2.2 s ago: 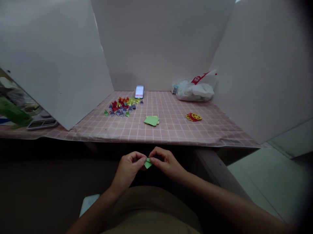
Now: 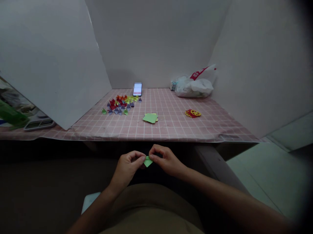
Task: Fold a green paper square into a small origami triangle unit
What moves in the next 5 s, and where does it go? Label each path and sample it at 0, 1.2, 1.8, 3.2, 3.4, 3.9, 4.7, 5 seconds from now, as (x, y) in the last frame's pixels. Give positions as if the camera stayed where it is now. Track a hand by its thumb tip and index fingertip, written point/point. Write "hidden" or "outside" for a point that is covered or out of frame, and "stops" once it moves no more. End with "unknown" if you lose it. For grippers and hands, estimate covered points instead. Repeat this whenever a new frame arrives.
small folded green paper: (148, 161) (149, 164) (145, 158) (147, 155) (147, 155) (146, 157) (146, 157) (148, 160)
right hand: (150, 156)/(151, 160) (149, 157)/(151, 161) (148, 160)/(145, 160) (152, 154)/(153, 158) (152, 154)/(153, 158) (150, 155)/(151, 158) (153, 152)/(152, 153) (150, 156)/(151, 158)

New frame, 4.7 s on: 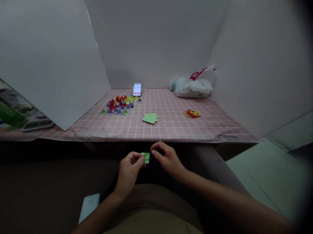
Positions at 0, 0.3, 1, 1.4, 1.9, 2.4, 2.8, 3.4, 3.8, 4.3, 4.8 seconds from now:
right hand: (152, 152)/(151, 153) (149, 156)/(151, 159) (149, 156)/(151, 158) (149, 156)/(151, 159) (149, 156)/(152, 159) (149, 156)/(150, 160) (149, 156)/(150, 159) (150, 156)/(151, 158) (151, 157)/(152, 159) (150, 156)/(152, 158) (150, 158)/(148, 156)

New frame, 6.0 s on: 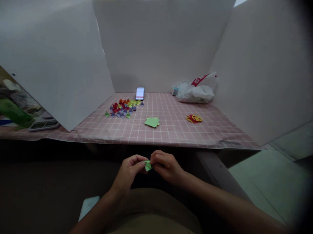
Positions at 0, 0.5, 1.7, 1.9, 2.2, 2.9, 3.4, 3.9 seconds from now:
right hand: (154, 164)/(152, 169) (154, 164)/(152, 168) (150, 162)/(151, 163) (150, 161)/(151, 163) (151, 161)/(150, 165) (149, 163)/(148, 162) stops

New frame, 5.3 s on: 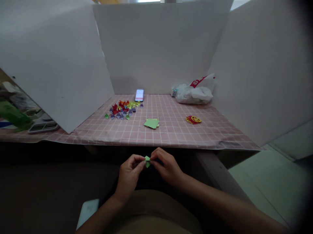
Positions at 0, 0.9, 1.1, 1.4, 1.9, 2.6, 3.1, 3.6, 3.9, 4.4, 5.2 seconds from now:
right hand: (152, 160)/(152, 164) (150, 162)/(151, 164) (152, 162)/(153, 166) (152, 161)/(153, 166) (151, 162)/(151, 166) (151, 161)/(151, 165) (151, 157)/(151, 155) (153, 158)/(153, 161) (151, 168)/(146, 170) (150, 160)/(152, 162) (151, 162)/(151, 164)

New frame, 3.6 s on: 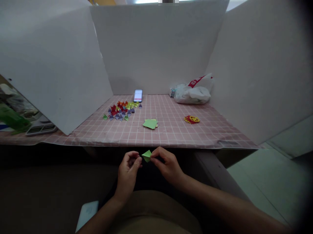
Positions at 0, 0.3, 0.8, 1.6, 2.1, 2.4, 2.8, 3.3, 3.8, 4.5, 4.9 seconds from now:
small folded green paper: (147, 156) (144, 160) (147, 162) (147, 168) (147, 169) (146, 169) (146, 167) (147, 168) (147, 170) stops
left hand: (142, 158)/(141, 157) (144, 160)/(146, 163) (147, 163)/(145, 163) (146, 164)/(146, 165) (146, 165)/(145, 166) (146, 164)/(146, 164) (145, 163)/(145, 167) (146, 164)/(146, 167) (144, 165)/(146, 168) (145, 163)/(146, 164) (147, 163)/(146, 169)
right hand: (151, 158)/(151, 161) (150, 169)/(145, 171) (149, 161)/(151, 162) (150, 163)/(150, 165) (150, 165)/(149, 167) (151, 165)/(149, 170) (150, 164)/(149, 166) (151, 166)/(150, 166) (151, 165)/(150, 169) (150, 167)/(150, 172) (151, 167)/(150, 173)

